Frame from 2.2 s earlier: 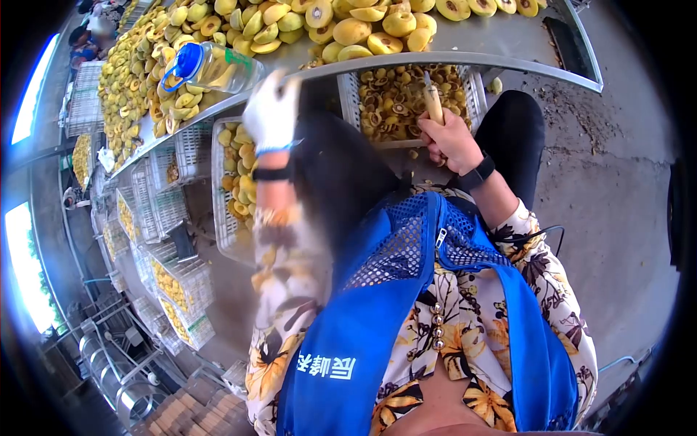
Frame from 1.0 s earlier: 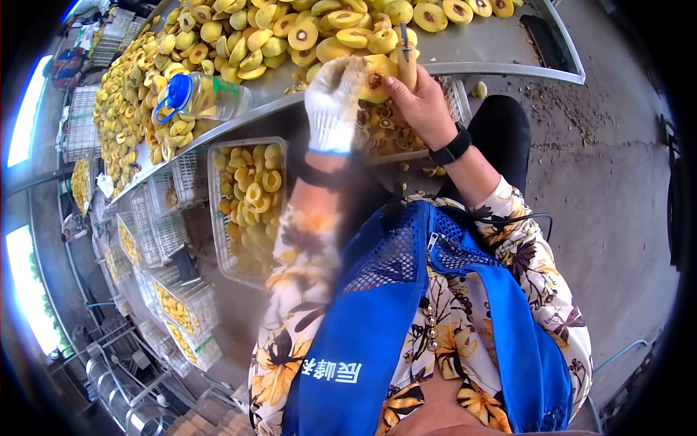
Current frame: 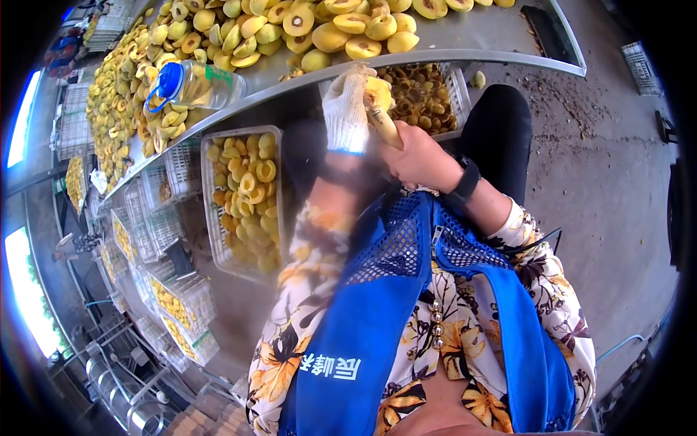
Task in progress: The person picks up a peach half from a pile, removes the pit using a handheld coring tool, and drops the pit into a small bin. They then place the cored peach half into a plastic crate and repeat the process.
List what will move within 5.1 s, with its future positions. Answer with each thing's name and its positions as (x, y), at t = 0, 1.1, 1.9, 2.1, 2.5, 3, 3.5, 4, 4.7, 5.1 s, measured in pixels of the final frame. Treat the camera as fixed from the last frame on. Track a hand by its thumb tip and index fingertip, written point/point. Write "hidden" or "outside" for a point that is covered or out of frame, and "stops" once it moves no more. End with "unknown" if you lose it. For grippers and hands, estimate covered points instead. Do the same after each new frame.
wooden-handled coring tool: (382, 122) (404, 110) (382, 105) (378, 112) (379, 117) (372, 121) (369, 127) (372, 128) (366, 138) (366, 139)
yellow peach half: hidden hidden (352, 105) (362, 98) (369, 99) (363, 99) (362, 107) (362, 112) stops
left hand: (358, 71)/(371, 73) (319, 18)/(297, 7) (326, 91)/(348, 83) (331, 88)/(349, 81) (346, 88)/(356, 82) (350, 85)/(356, 84) (350, 90)/(355, 91) (344, 88)/(355, 89) (346, 93)/(358, 96) (342, 91)/(364, 95)
right hand: (380, 146)/(388, 151) (398, 123)/(404, 120) (382, 127)/(392, 110) (383, 134)/(393, 120) (389, 145)/(397, 136) (377, 148)/(381, 135) (377, 151)/(382, 139) (372, 154)/(375, 155) (371, 165)/(372, 163) (364, 169)/(360, 164)

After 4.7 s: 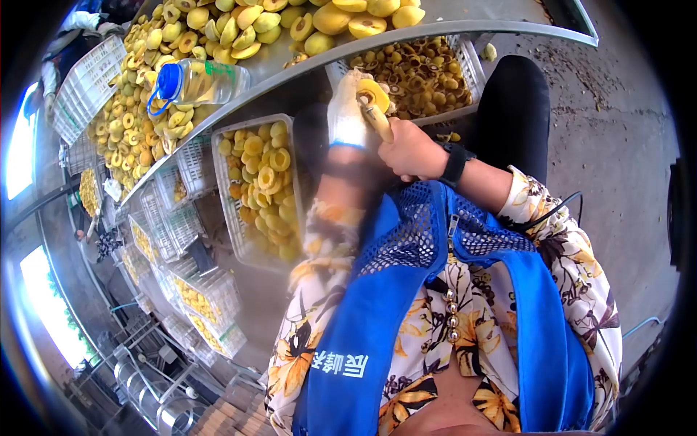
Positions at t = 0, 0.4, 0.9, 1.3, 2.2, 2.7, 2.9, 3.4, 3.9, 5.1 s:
wooden-handled coring tool: (378, 120) (378, 121) (395, 81) (394, 77) (420, 61) (405, 67) (416, 67) (412, 87) (384, 38) (382, 104)
yellow peach half: (372, 97) (374, 95) (353, 105) (380, 96) (393, 98) (351, 113) (275, 158) hidden hidden hidden
yellow peach half: (302, 27) (302, 27) (302, 27) (302, 27) (302, 27) (302, 27) (302, 27) (299, 24) (333, 44) (370, 87)
left hand: (351, 74)/(365, 77) (347, 73)/(371, 75) (314, 76)/(352, 78) (361, 73)/(367, 72) (369, 81)/(383, 80) (314, 88)/(347, 88) (250, 140)/(273, 137) (306, 33)/(293, 15) (337, 58)/(333, 35) (345, 64)/(364, 73)
right hand: (385, 148)/(386, 145) (378, 152)/(373, 147) (382, 99)/(384, 81) (386, 95)/(397, 83) (402, 80)/(410, 85) (391, 86)/(399, 63) (406, 84)/(418, 65) (413, 101)/(414, 77) (375, 57)/(374, 53) (396, 131)/(404, 120)

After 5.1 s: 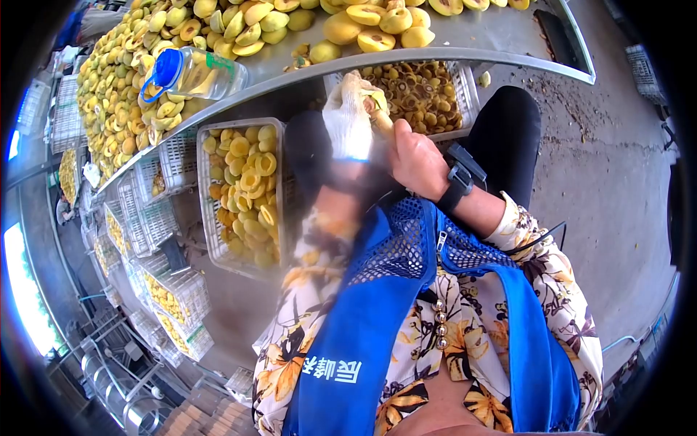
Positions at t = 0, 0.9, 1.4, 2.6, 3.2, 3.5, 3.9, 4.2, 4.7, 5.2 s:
wooden-handled coring tool: (382, 121) (376, 135) (397, 107) (385, 84) (387, 118) (382, 130) (381, 128) (412, 105) (462, 78) (408, 79)
yellow peach half: (365, 14) (365, 14) (365, 14) (367, 92) (368, 93) (369, 100) (333, 99) hidden hidden hidden
yellow peach half: (395, 20) (395, 20) (395, 20) (395, 20) (395, 20) (395, 20) (395, 20) (395, 20) (407, 17) (378, 88)
left hand: (354, 77)/(371, 88) (358, 83)/(369, 88) (246, 125)/(243, 130) (344, 74)/(362, 69) (340, 72)/(365, 72) (349, 66)/(372, 78) (298, 80)/(326, 79) (243, 103)/(232, 106) (412, 30)/(404, 11) (347, 70)/(378, 67)
right hand: (393, 149)/(402, 140) (374, 165)/(375, 157) (387, 130)/(390, 130) (376, 101)/(390, 89) (395, 143)/(403, 134) (387, 156)/(388, 151) (381, 158)/(376, 157) (397, 123)/(400, 125) (445, 87)/(438, 86) (393, 91)/(398, 80)

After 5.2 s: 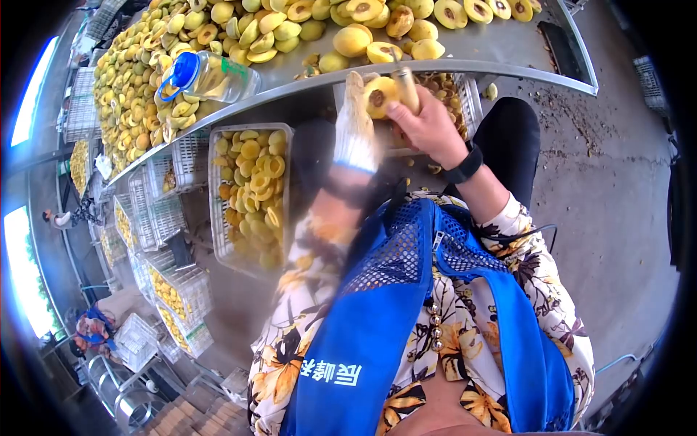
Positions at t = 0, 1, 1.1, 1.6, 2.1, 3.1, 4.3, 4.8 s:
wooden-handled coring tool: (407, 89) (391, 137) (389, 144) (387, 146) (404, 120) (438, 73) (398, 123) (387, 137)
yellow peach half: (380, 97) (377, 111) (374, 116) (380, 119) (337, 107) hidden hidden hidden
yellow peach half: (383, 52) (383, 52) (383, 52) (383, 52) (383, 52) (384, 51) (385, 103) (376, 109)
left hand: (350, 80)/(380, 77) (359, 73)/(384, 89) (356, 80)/(376, 92) (368, 80)/(384, 97) (297, 93)/(324, 92) (391, 54)/(375, 40) (380, 98)/(383, 86) (358, 88)/(371, 87)
right hand: (392, 100)/(399, 90) (393, 159)/(397, 152) (387, 165)/(388, 160) (384, 178)/(381, 172) (396, 153)/(390, 146) (416, 88)/(424, 76) (396, 145)/(407, 139) (387, 151)/(391, 149)

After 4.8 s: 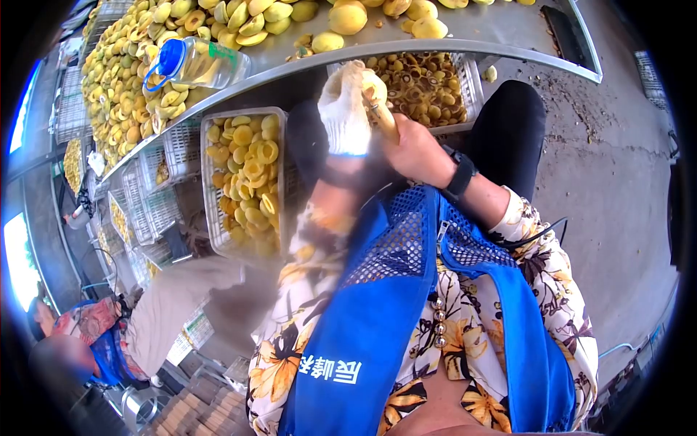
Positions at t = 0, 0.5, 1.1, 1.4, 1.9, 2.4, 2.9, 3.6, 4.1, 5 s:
wooden-handled coring tool: (384, 119) (385, 123) (381, 123) (389, 114) (392, 113) (389, 95) (390, 96) (380, 113) (382, 119) (417, 105)
yellow peach half: (372, 89) (378, 94) (380, 95) (314, 103) hidden hidden hidden hidden hidden hidden
yellow peach half: (327, 43) (327, 43) (327, 43) (327, 43) (324, 41) (297, 42) (366, 71) (370, 84) (370, 88) hidden
left hand: (353, 67)/(367, 66) (365, 65)/(379, 70) (360, 67)/(379, 76) (287, 89)/(308, 88) (329, 43)/(304, 39) (271, 38)/(299, 34) (328, 60)/(357, 55) (357, 55)/(376, 68) (348, 64)/(372, 69) (363, 21)/(328, 17)
right hand: (385, 134)/(389, 131) (382, 142)/(385, 139) (373, 155)/(373, 150) (378, 138)/(376, 132) (386, 130)/(396, 134) (386, 114)/(392, 108) (389, 116)/(404, 110) (384, 131)/(386, 124) (381, 152)/(377, 145) (409, 122)/(418, 125)

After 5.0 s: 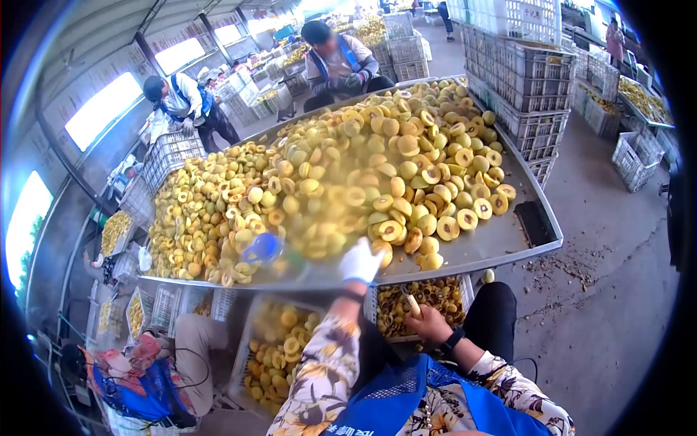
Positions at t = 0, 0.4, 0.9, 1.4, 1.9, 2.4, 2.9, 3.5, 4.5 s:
wooden-handled coring tool: (414, 306) (415, 304) (395, 253) (372, 247) (390, 267) (394, 271) (392, 296) (389, 312) (406, 308)
yellow peach half: (381, 256) (369, 254) (368, 262) (366, 274) (361, 275) (381, 283) (381, 284) (382, 294) hidden
yellow peach half: (380, 249) (370, 247) (372, 248) (367, 257) (359, 257) stops
left hand: (384, 252)/(364, 247) (372, 244)/(368, 242) (360, 244)/(369, 248) (357, 258)/(369, 257) (346, 257)/(363, 261) (359, 266)/(382, 271) (364, 274)/(376, 271) (370, 279)/(379, 281) (294, 312)/(283, 311)
right hand: (408, 318)/(414, 320) (410, 317)/(412, 313) (389, 271)/(400, 257) (369, 268)/(381, 252) (385, 278)/(396, 265) (383, 281)/(392, 277) (388, 312)/(398, 307) (386, 323)/(392, 323) (400, 320)/(401, 322)

